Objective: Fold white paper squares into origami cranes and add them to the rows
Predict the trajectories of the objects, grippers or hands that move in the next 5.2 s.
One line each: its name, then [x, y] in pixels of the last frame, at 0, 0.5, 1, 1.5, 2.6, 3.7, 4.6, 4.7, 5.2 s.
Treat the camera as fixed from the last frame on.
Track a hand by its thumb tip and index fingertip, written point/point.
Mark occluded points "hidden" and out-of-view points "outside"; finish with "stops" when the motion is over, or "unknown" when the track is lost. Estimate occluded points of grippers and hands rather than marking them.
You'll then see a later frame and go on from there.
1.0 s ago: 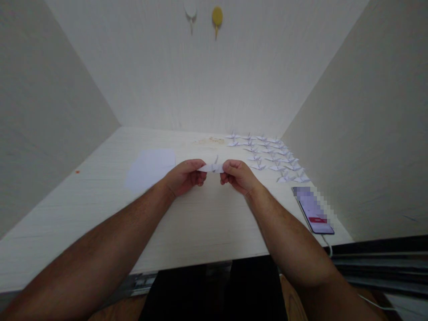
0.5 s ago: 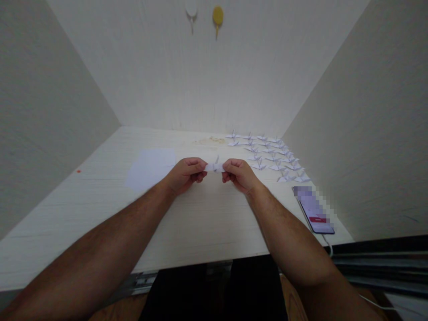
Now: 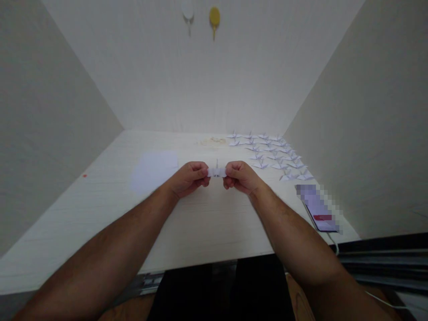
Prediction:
white origami crane: [217, 171] [218, 174] [217, 174] [216, 176] [213, 165] [237, 154] stops
left hand: [211, 171]/[206, 177] [209, 175]/[203, 180] [215, 173]/[217, 172] [217, 176]/[216, 171] [214, 165]/[207, 163] [207, 164]/[205, 157] stops
right hand: [227, 170]/[229, 176] [229, 172]/[232, 178] [222, 172]/[226, 177] [219, 173]/[225, 177] [215, 168]/[218, 168] [244, 150]/[243, 151] stops

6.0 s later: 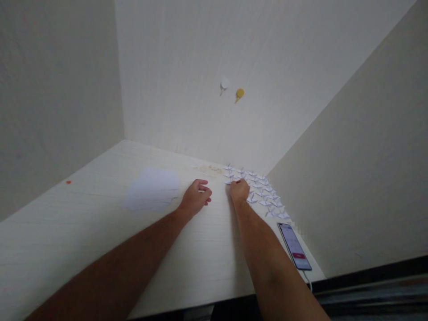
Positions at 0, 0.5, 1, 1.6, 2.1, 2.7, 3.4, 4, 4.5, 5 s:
white paper square: hidden hidden hidden hidden hidden hidden [157, 183] [156, 178] [160, 174] [217, 190]
left hand: [211, 191]/[208, 184] [210, 191]/[208, 184] [210, 191]/[208, 184] [210, 190]/[208, 184] [213, 194]/[211, 190] [211, 201]/[216, 195] [168, 184]/[153, 171] [156, 182]/[148, 167] [160, 177]/[155, 167] [217, 186]/[216, 193]

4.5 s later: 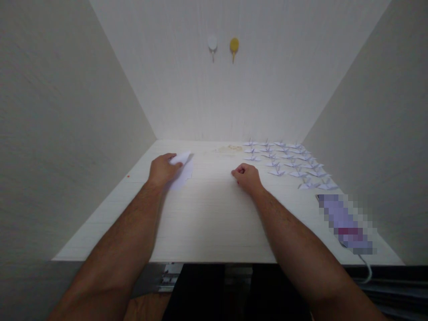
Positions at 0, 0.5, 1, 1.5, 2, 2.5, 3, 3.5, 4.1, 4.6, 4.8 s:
white paper square: [181, 160] [227, 167] [228, 170] stops
pile of white paper squares: [178, 178] [178, 178] [177, 172] [186, 174] stops
left hand: [180, 163]/[176, 155] [224, 163]/[227, 169] [184, 173]/[176, 161] [195, 185]/[187, 167] [194, 185]/[191, 169] [201, 184]/[192, 170] [197, 179]/[190, 169] [195, 168]/[191, 162] [194, 179]/[188, 166] stops
right hand: [233, 172]/[235, 175] [231, 166]/[231, 164] [233, 167]/[238, 172] stops

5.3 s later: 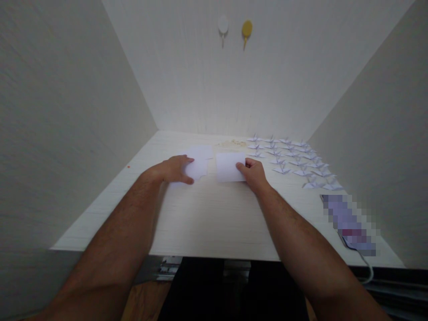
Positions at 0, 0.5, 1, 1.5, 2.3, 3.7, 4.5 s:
left hand: [193, 182]/[192, 159] [187, 189]/[192, 159] [183, 186]/[192, 161] [185, 166]/[187, 156] [229, 162]/[227, 167] [230, 163]/[227, 166] [231, 162]/[227, 163]

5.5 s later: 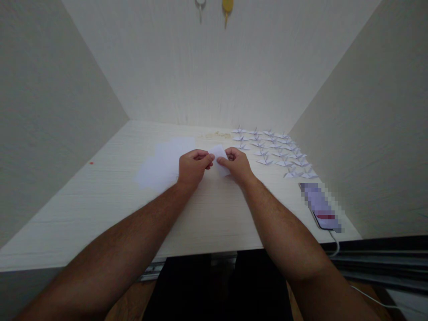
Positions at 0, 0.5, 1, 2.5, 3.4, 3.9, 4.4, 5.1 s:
white paper square: [219, 161] [220, 166] [220, 169] [211, 157] [218, 161] [220, 164] [223, 172] [219, 164]
left hand: [214, 155]/[210, 156] [216, 157]/[211, 159] [216, 159]/[211, 161] [204, 150]/[198, 152] [211, 154]/[206, 156] [215, 155]/[209, 157] [220, 162]/[214, 163] [215, 157]/[209, 159]
right hand: [216, 159]/[222, 158] [219, 156]/[221, 156] [222, 152]/[223, 157] [217, 158]/[219, 164] [254, 177]/[258, 177] [281, 174]/[287, 177] [223, 153]/[224, 159] [223, 159]/[225, 165]

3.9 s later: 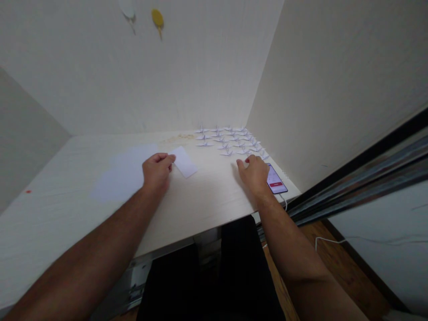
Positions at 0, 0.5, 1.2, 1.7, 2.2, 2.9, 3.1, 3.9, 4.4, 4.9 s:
white paper square: [183, 162] [187, 169] [182, 163] [181, 160] [180, 167] [177, 167] [174, 165] [183, 167] stops
left hand: [176, 155]/[171, 158] [182, 160]/[177, 162] [176, 157]/[170, 159] [173, 155]/[168, 157] [178, 158]/[174, 160] [176, 157]/[174, 156] [177, 158]/[174, 158] [181, 162]/[181, 163] stops
right hand: [238, 160]/[244, 162] [183, 152]/[186, 157] [185, 157]/[189, 163] [187, 159]/[190, 163] [185, 164]/[187, 168] [183, 165]/[180, 163] [182, 167]/[181, 166] [187, 164]/[190, 163] stops

